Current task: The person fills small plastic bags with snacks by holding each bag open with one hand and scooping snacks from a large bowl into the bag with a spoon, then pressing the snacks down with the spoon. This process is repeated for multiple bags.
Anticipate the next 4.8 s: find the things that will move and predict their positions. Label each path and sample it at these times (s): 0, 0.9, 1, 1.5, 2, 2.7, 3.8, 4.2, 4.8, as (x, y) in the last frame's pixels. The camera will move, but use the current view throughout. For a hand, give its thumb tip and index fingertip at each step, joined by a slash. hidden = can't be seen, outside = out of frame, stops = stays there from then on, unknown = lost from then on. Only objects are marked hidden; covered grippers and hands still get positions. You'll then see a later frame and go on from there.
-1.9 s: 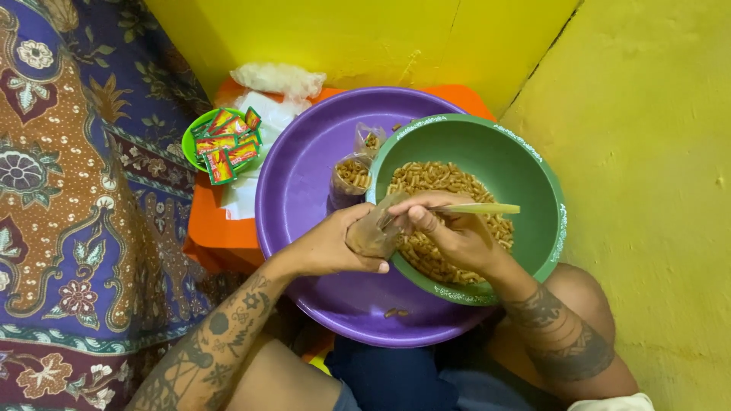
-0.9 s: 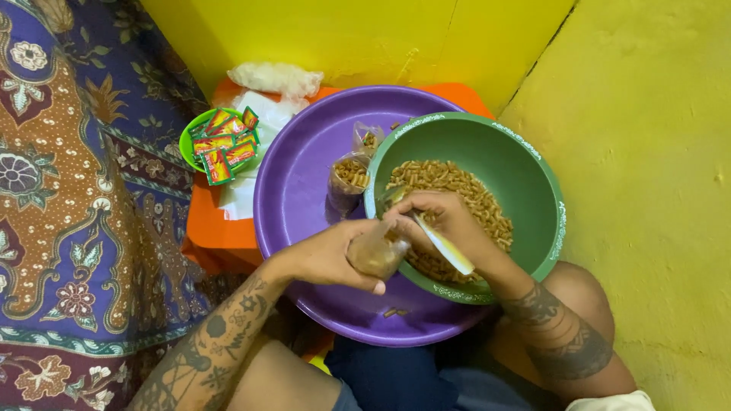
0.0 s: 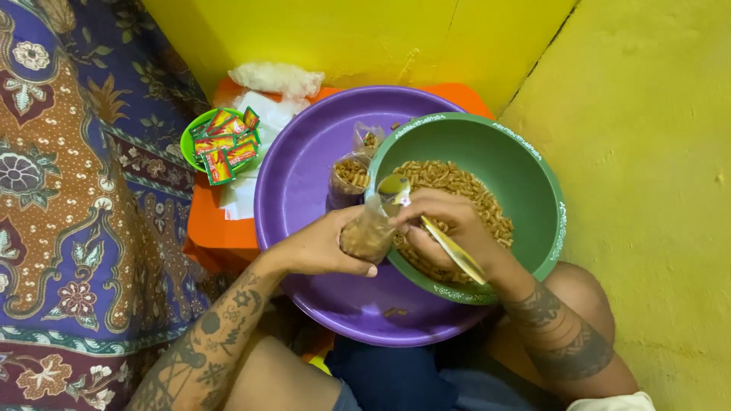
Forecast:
clear plastic snack bag: (370, 231) (344, 192) (331, 178) (315, 167) (360, 197) (382, 223) stops
metal spoon: (432, 228) (450, 169) (445, 174) (454, 162) (463, 153) (476, 155) (433, 209) (436, 207) (443, 203)
left hand: (375, 280)/(387, 232) (361, 246)/(351, 190) (356, 230)/(341, 179) (346, 217)/(332, 172) (378, 248)/(372, 207) (385, 272)/(385, 236) (385, 265)/(387, 227) stops
right hand: (405, 228)/(394, 223) (439, 169)/(440, 175) (438, 174)/(438, 179) (445, 167)/(441, 173) (454, 152)/(444, 161) (462, 155)/(446, 164) (407, 207)/(396, 205) stops

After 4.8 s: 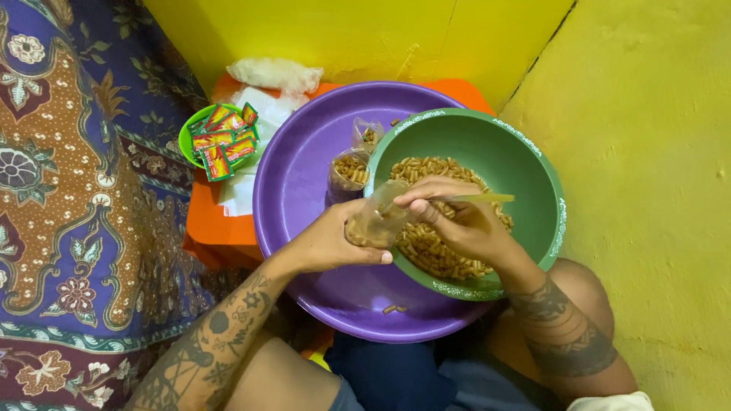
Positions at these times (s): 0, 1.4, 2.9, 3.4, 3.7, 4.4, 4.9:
metal spoon: (443, 200) (429, 205) (443, 205) (446, 202) (452, 201) stops

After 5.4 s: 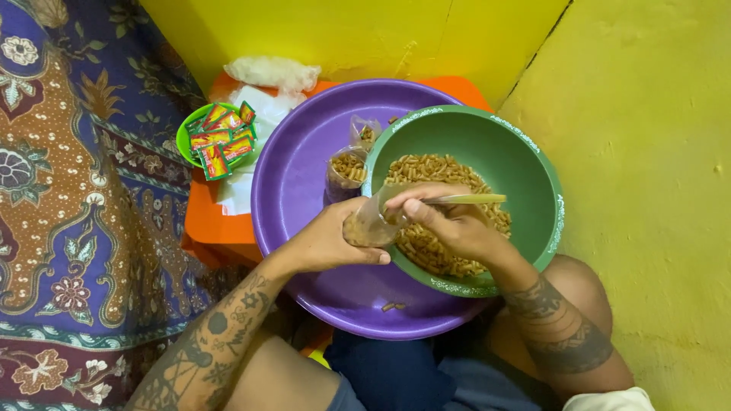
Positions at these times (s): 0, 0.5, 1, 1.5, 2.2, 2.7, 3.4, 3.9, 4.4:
clear plastic snack bag: (372, 221) (372, 224) (374, 219) (377, 229) (288, 150) (256, 144) (251, 141) (304, 168) (356, 196)
metal spoon: (436, 201) (430, 205) (436, 191) (447, 198) (487, 149) (481, 147) (460, 140) (469, 133) (469, 134)
left hand: (387, 263)/(385, 225) (381, 263)/(381, 225) (383, 260)/(379, 223) (370, 265)/(377, 218) (327, 195)/(308, 154) (295, 177)/(273, 153) (293, 170)/(273, 156) (342, 208)/(327, 180) (371, 242)/(365, 195)
right hand: (408, 201)/(389, 201) (399, 210)/(382, 208) (404, 185)/(400, 173) (404, 203)/(404, 196) (473, 142)/(470, 148) (461, 150)/(460, 152) (450, 146)/(447, 158) (463, 129)/(454, 144) (461, 133)/(453, 153)

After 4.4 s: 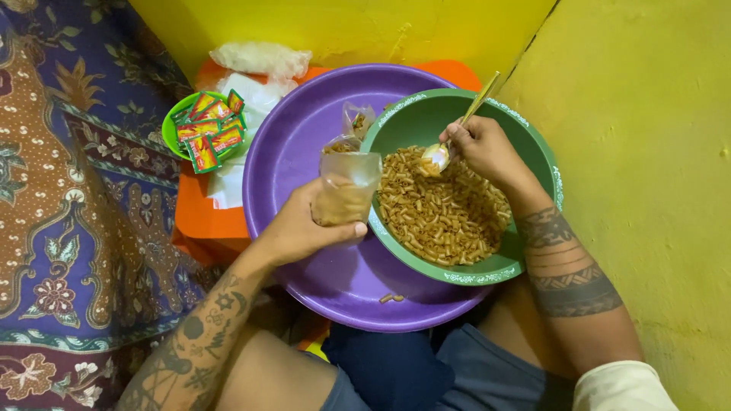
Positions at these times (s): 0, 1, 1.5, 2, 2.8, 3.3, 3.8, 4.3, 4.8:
clear plastic snack bag: (345, 191) (362, 222) (359, 223) (363, 225) (366, 224) (363, 221) (362, 226) (364, 221) (372, 215)
metal spoon: (461, 124) (415, 215) (411, 223) (415, 204) (438, 208) (419, 211) (423, 217) (422, 220) (453, 141)
left hand: (361, 238)/(354, 190) (378, 263)/(380, 223) (381, 258)/(379, 225) (378, 264)/(378, 224) (371, 264)/(379, 225) (376, 262)/(387, 219) stops
right hand: (453, 124)/(445, 144) (383, 215)/(367, 215) (378, 224)/(368, 225) (388, 212)/(374, 214) (400, 211)/(383, 208) (392, 222)/(376, 213) (387, 227)/(373, 219) (387, 229)/(372, 219) (446, 142)/(428, 144)

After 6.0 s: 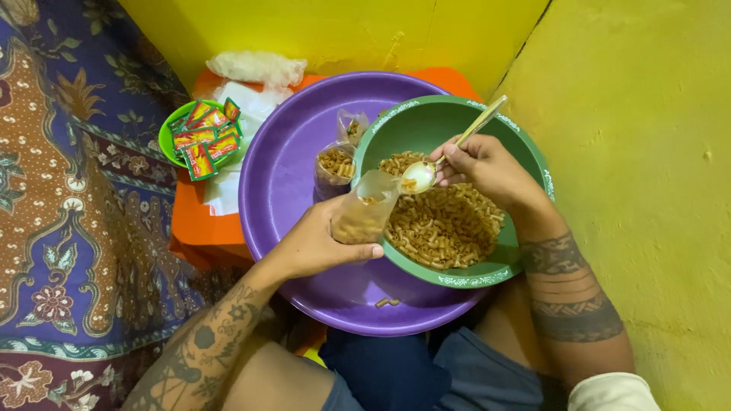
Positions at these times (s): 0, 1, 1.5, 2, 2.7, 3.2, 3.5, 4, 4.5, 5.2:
clear plastic snack bag: (364, 211) (374, 224) (369, 220) (362, 217) (375, 229) (369, 226) (370, 228) (366, 231) (365, 229) (372, 216)
metal spoon: (455, 145) (439, 176) (438, 201) (429, 212) (445, 199) (433, 213) (434, 219) (421, 219) (414, 220) (445, 191)
left hand: (381, 258)/(379, 214) (380, 271)/(380, 236) (379, 265)/(370, 231) (373, 256)/(369, 222) (375, 275)/(372, 226) (372, 267)/(373, 222) (375, 261)/(373, 222) (370, 261)/(374, 220) (369, 259)/(375, 219) (382, 260)/(379, 215)
right hand: (450, 148)/(438, 160) (411, 179)/(399, 184) (405, 202)/(391, 205) (394, 213)/(380, 213) (407, 200)/(393, 201) (394, 215)/(383, 216) (390, 220)/(381, 218) (387, 221)/(376, 222) (382, 223)/(369, 227) (410, 185)/(395, 187)

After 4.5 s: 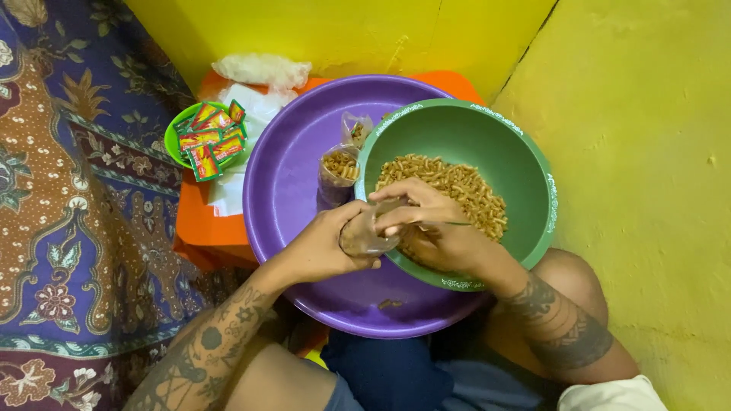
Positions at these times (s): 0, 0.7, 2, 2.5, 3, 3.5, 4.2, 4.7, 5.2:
clear plastic snack bag: (369, 231) (375, 218) (373, 219) (284, 165) (266, 149) (273, 155) (364, 237) (362, 237) (357, 222)
metal spoon: (418, 223) (449, 194) (461, 188) (514, 124) (456, 172) (455, 159) (475, 143) (417, 215) (434, 216)
left hand: (372, 261)/(379, 221) (385, 262)/(383, 217) (377, 262)/(377, 215) (328, 219)/(314, 176) (306, 188)/(282, 155) (309, 185)/(284, 160) (363, 286)/(379, 246) (362, 285)/(376, 245) (370, 266)/(375, 217)
right hand: (386, 225)/(372, 229) (415, 188)/(400, 189) (434, 186)/(419, 178) (497, 119)/(485, 117) (448, 179)/(444, 180) (448, 160)/(442, 166) (469, 144)/(457, 149) (395, 215)/(385, 215) (400, 219)/(388, 218)

